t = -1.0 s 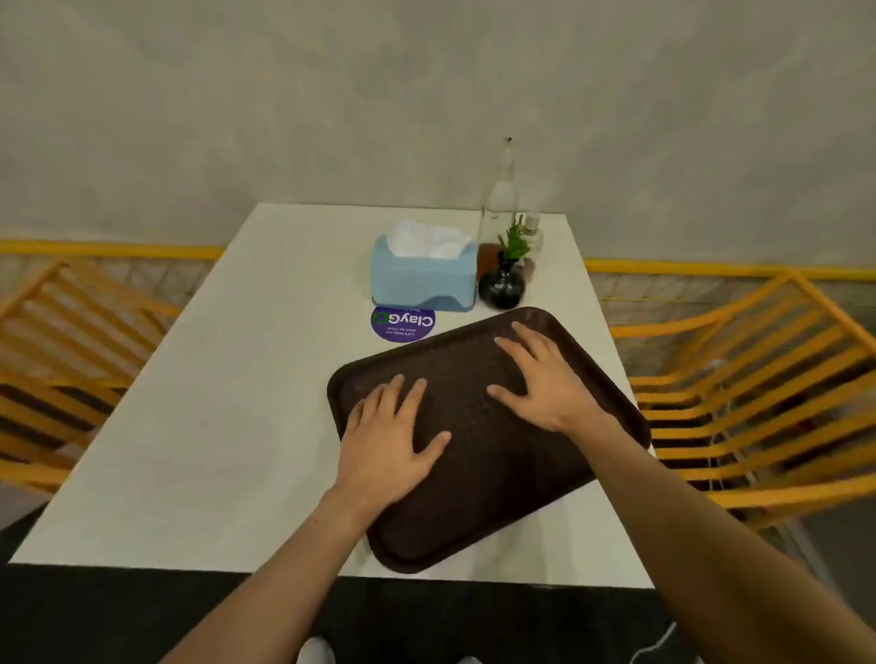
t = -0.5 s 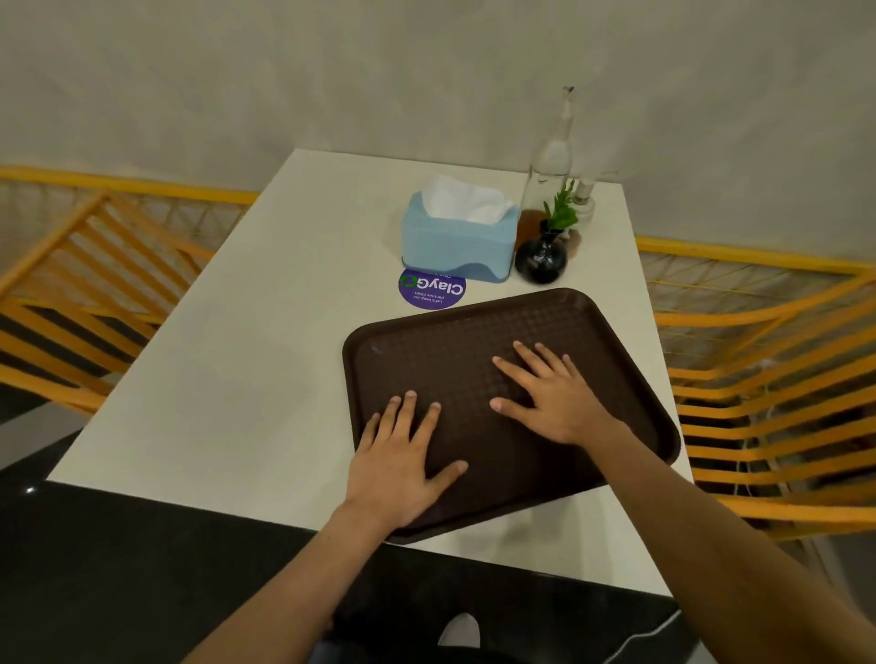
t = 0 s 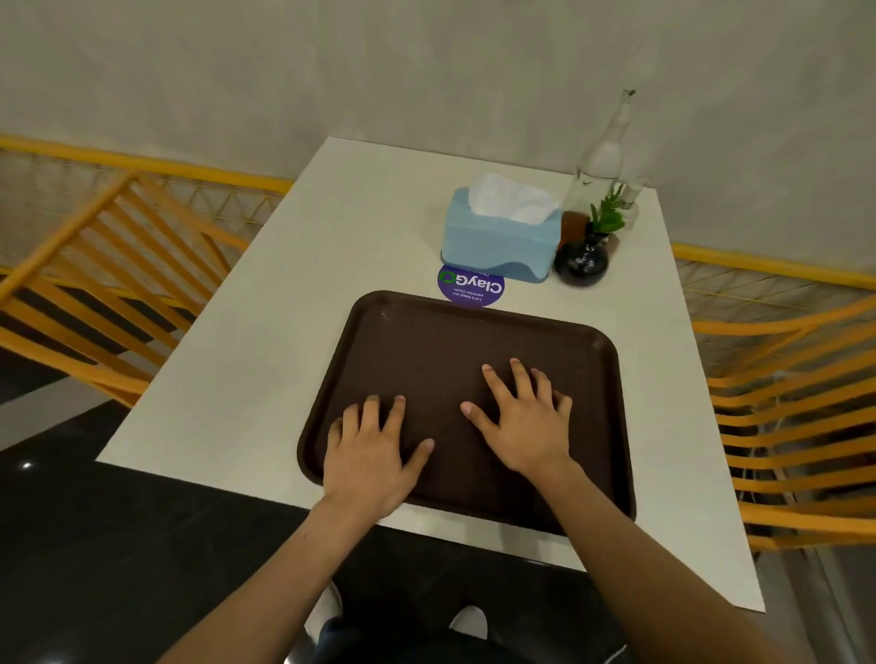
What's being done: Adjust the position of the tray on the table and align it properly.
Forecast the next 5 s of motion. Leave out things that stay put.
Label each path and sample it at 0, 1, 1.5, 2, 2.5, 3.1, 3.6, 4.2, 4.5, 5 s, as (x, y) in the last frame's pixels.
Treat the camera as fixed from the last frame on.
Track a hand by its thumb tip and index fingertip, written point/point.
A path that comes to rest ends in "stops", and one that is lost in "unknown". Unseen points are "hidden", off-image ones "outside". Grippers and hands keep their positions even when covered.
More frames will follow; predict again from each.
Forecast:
dark brown plastic tray: (468, 404) (360, 390) (331, 379) (332, 357) (305, 343) (306, 335) (309, 346) (303, 337) stops
left hand: (429, 437)/(397, 394) (290, 371)/(280, 343) (263, 360)/(248, 331) (252, 317)/(248, 295) (208, 319)/(206, 286) (217, 305)/(221, 278) (219, 323)/(226, 292) stops
right hand: (468, 401)/(487, 366) (465, 337)/(459, 312) (404, 322)/(418, 299) (411, 319)/(420, 293) (391, 329)/(408, 306) (382, 347)/(413, 323) (387, 363)/(421, 335) (376, 352)/(413, 325) (374, 349)/(412, 322) (389, 350)/(414, 327)

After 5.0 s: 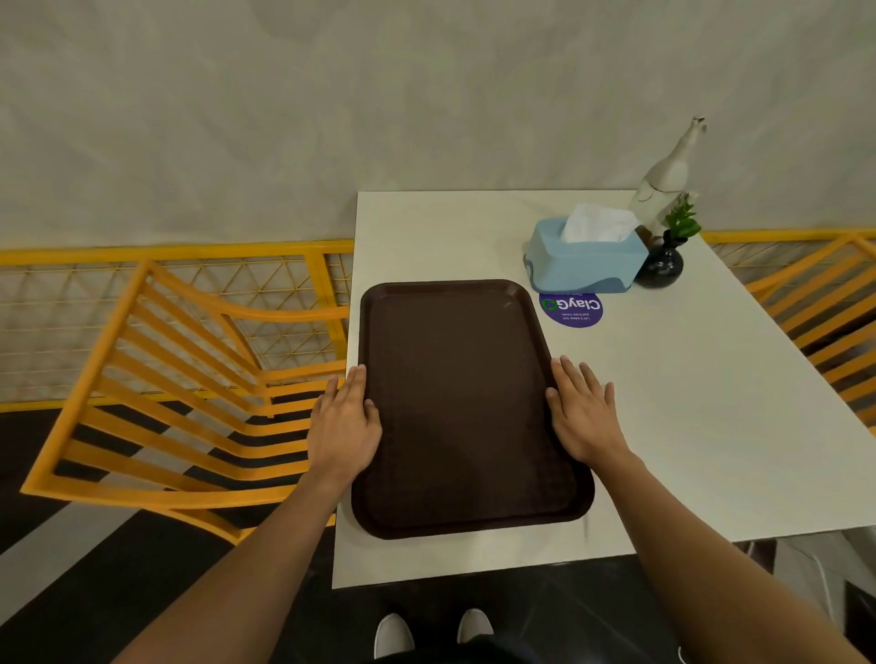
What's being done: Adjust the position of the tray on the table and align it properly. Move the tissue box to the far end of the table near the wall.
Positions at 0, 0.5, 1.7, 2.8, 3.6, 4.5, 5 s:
dark brown plastic tray: (461, 398) (458, 373) stops
light blue tissue box: (586, 255) (586, 255) (586, 255) (487, 222) (405, 197) (400, 187) (400, 188)
left hand: (369, 400)/(357, 367) (389, 385)/(369, 352) (585, 278)/(546, 252) (472, 239)/(445, 211) (385, 215)/(365, 188) (384, 201)/(363, 180) (384, 202)/(362, 180)
right hand: (553, 386)/(558, 359) (560, 367)/(564, 349) (616, 274)/(644, 248) (515, 237)/(536, 211) (428, 207)/(452, 186) (420, 193)/(441, 175) (421, 195)/(441, 175)

